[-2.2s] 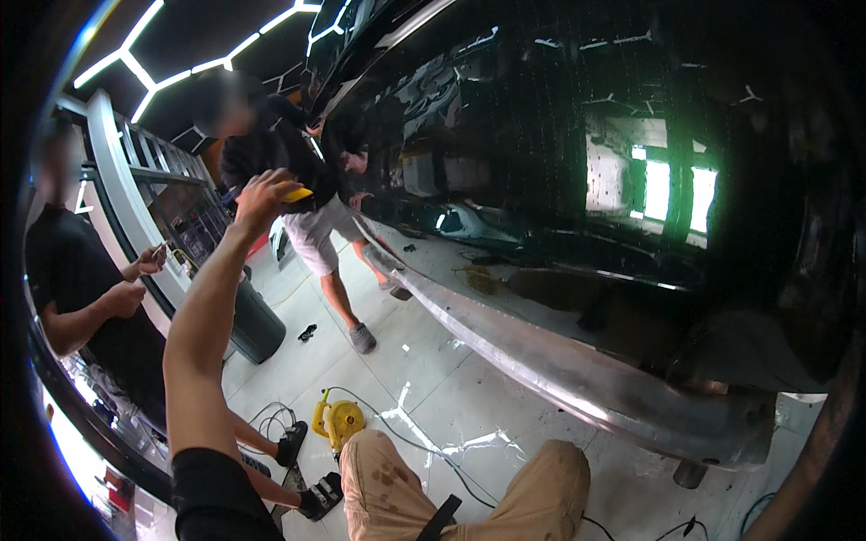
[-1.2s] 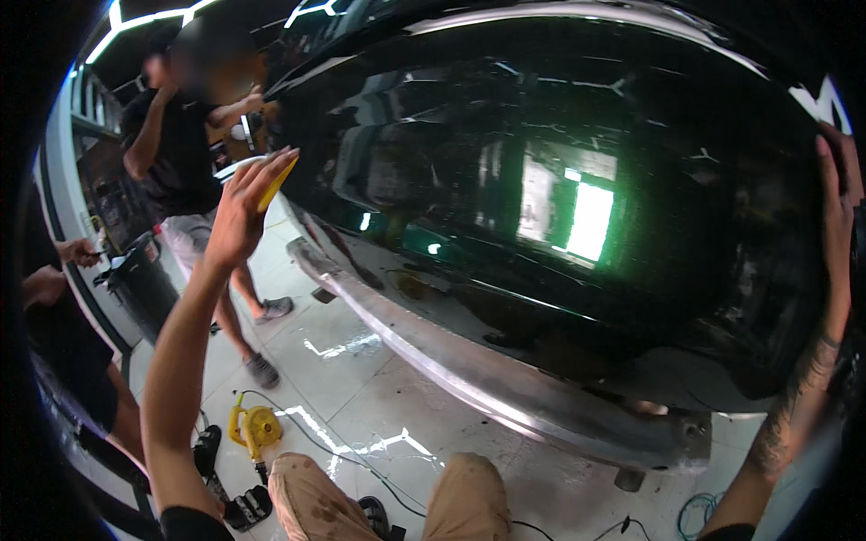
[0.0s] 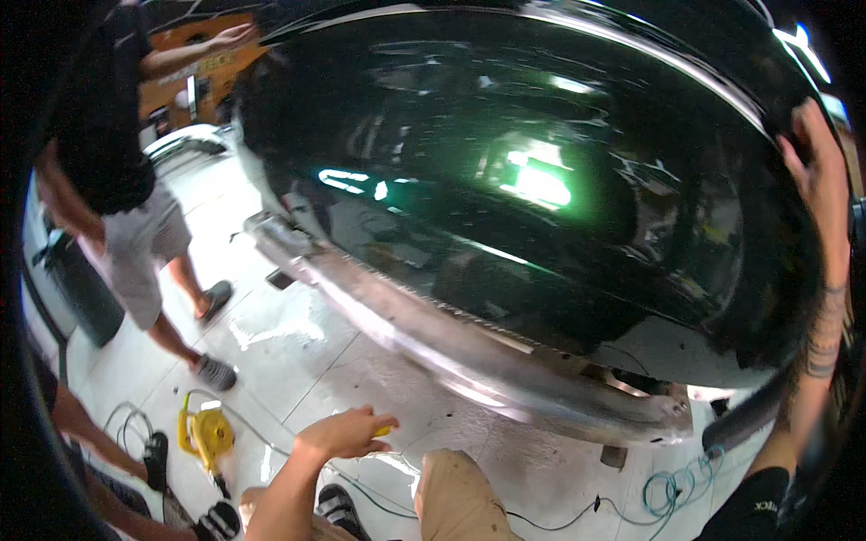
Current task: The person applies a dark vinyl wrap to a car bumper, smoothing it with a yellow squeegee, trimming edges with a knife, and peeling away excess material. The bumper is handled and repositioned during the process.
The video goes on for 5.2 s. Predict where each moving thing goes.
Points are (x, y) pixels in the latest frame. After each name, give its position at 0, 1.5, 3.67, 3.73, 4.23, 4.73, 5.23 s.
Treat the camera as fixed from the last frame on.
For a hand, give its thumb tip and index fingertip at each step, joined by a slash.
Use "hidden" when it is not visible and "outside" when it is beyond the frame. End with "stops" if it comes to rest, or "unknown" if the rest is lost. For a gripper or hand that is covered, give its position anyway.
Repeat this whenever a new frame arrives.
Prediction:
yellow squeegee: (382, 431) (437, 231) outside outside outside outside outside
left hand: (389, 450)/(391, 427) (387, 132)/(435, 110) (272, 46)/(277, 46) stops
right hand: (784, 135)/(791, 107) (491, 301)/(497, 117) outside outside outside outside outside

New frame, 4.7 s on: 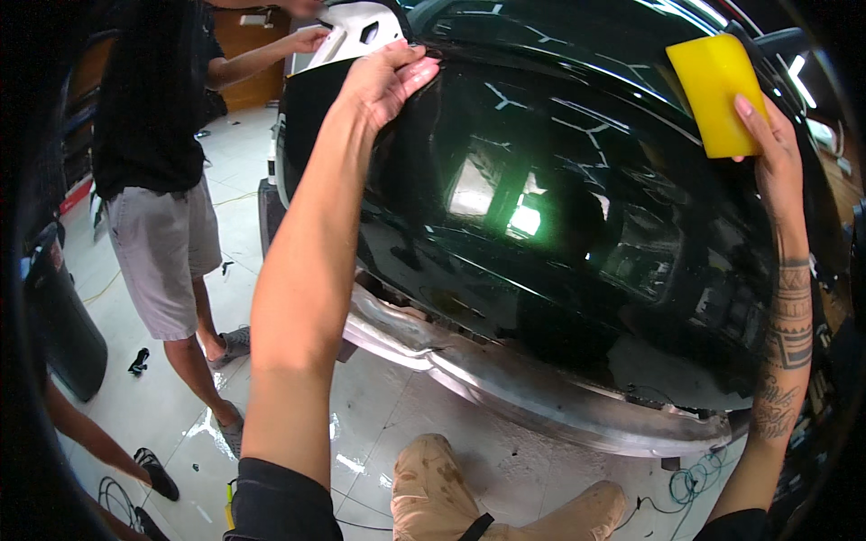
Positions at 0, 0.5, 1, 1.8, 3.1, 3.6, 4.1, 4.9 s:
yellow squeegee: (719, 96) (722, 101) (722, 100) (737, 119) (699, 138) (617, 76) (572, 54) (453, 46)
left hand: (414, 48)/(410, 45) (411, 47)/(419, 50) (409, 55)/(413, 61) (416, 49)/(397, 33) (421, 43)/(391, 58) (428, 44)/(402, 56) (437, 46)/(416, 59) (446, 61)/(404, 25)
right hand: (743, 100)/(721, 89) (741, 102)/(724, 95) (748, 108)/(728, 89) (737, 151)/(734, 100) (710, 170)/(707, 135) (629, 101)/(623, 79) (588, 81)/(568, 50) (481, 63)/(473, 36)

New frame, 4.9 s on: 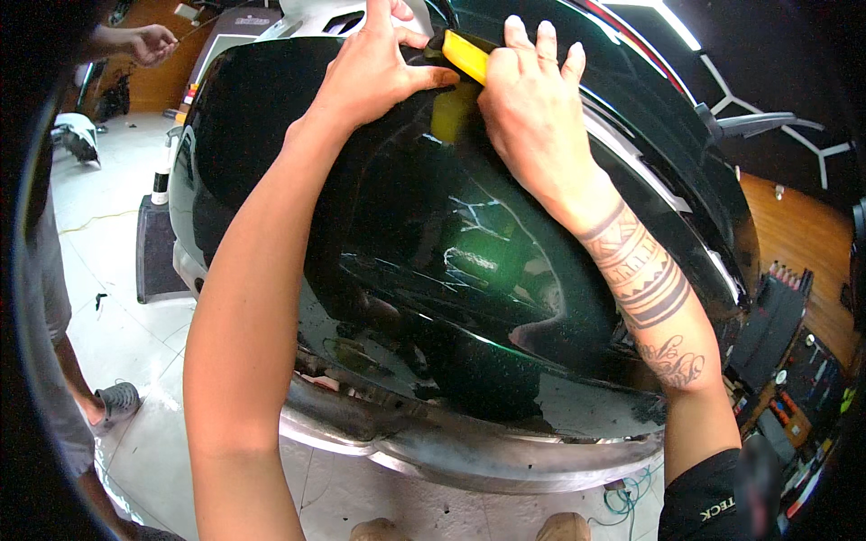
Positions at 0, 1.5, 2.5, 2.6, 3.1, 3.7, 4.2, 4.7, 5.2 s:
yellow squeegee: (468, 57) (722, 202) (688, 538) outside hidden hidden hidden hidden hidden
slim silver utility knife: hidden hidden hidden hidden hidden (721, 481) outside (539, 538) outside
left hand: (438, 74)/(406, 16) (669, 130)/(671, 110) outside/(687, 511) outside unknown
right hand: (491, 86)/(502, 53) (742, 193)/(730, 174) (708, 516)/(708, 515) (729, 520)/(721, 534) (716, 530)/(713, 535) (724, 473)/(726, 474) outside outside (564, 498)/(545, 501)

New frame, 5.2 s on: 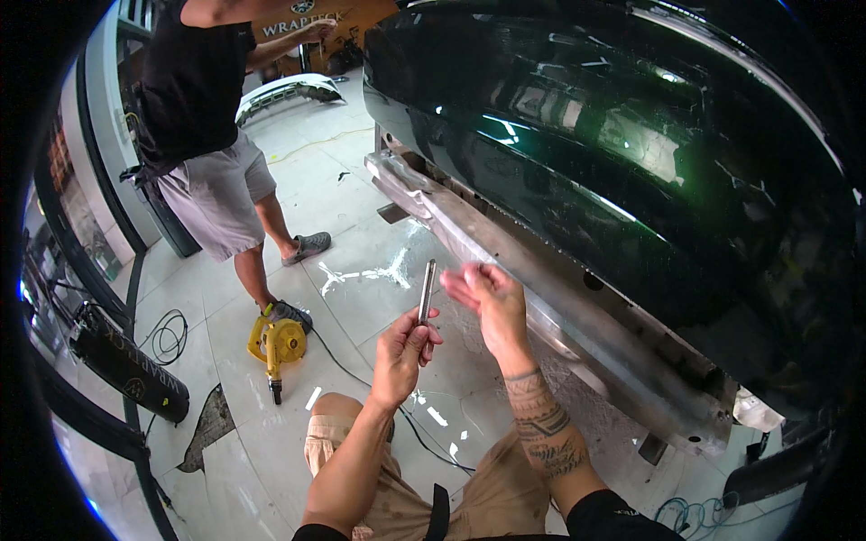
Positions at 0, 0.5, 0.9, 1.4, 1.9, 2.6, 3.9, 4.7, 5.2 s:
slim silver utility knife: (426, 300) (441, 305) (454, 310) (459, 308) (468, 315) (408, 319) (468, 154) (433, 22) (533, 75)
left hand: (425, 327)/(435, 312) (431, 330)/(446, 331) (447, 341)/(458, 333) (448, 336)/(453, 347) (452, 332)/(454, 342) (407, 315)/(403, 307) (475, 311)/(472, 289) (472, 271)/(478, 253) (414, 10)/(424, 4)
right hand: (467, 270)/(461, 268) (465, 249)/(445, 255) (487, 259)/(466, 263) (488, 271)/(471, 273) (490, 281)/(473, 279) (443, 341)/(432, 351) (498, 175)/(489, 159) (445, 14)/outside (557, 74)/(522, 33)

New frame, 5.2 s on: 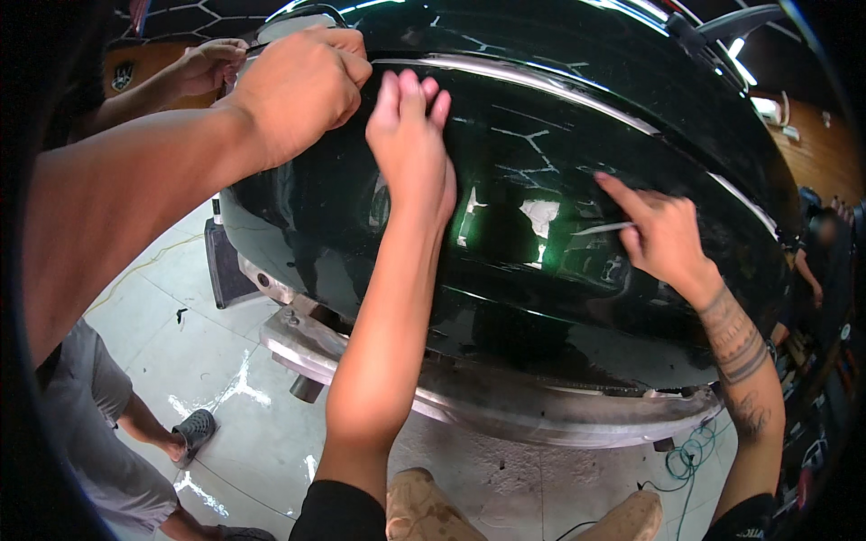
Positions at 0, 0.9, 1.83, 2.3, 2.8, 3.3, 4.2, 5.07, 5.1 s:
slim silver utility knife: (608, 227) (628, 268) (602, 264) (662, 263) (787, 226) (732, 187) (415, 102) (418, 72) (420, 72)
left hand: (412, 79)/(404, 68) (466, 56)/(467, 55) (544, 68)/(546, 65) (524, 146)/(523, 129) (496, 175)/(506, 151) (530, 221)/(549, 180) (509, 230)/(516, 182) (517, 235)/(520, 183) (516, 235)/(518, 183)
right hand: (630, 226)/(603, 170) (650, 254)/(641, 210) (632, 246)/(634, 215) (684, 251)/(687, 231) (785, 235)/(796, 239) (780, 249)/(785, 221) (460, 111)/(414, 88) (457, 69)/(462, 69) (458, 69)/(463, 69)

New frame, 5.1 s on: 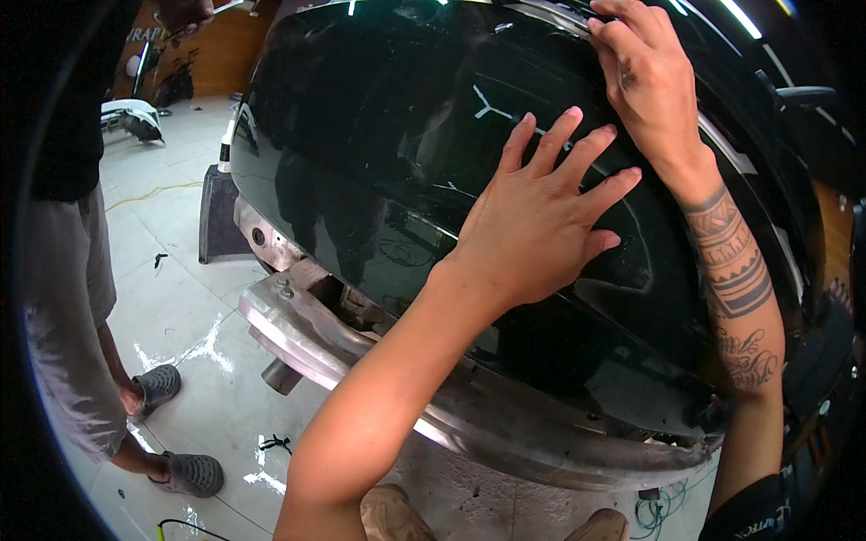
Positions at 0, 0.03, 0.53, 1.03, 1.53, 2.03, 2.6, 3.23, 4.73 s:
slim silver utility knife: (555, 16) (556, 17) (555, 13) (562, 14) (568, 15) (574, 18) (581, 22) (626, 39) (719, 113)
left hand: (613, 239)/(633, 178) (613, 239)/(631, 178) (615, 237)/(634, 177) (611, 234)/(632, 175) (612, 235)/(631, 175) (611, 237)/(628, 179) (607, 233)/(629, 174) (598, 236)/(637, 176) (576, 225)/(621, 168)
right hand: (602, 30)/(608, 32) (601, 31)/(608, 33) (593, 26)/(603, 33) (593, 21)/(604, 32) (590, 28)/(602, 35) (592, 30)/(600, 38) (606, 32)/(609, 33) (645, 54)/(650, 56) (738, 149)/(739, 132)

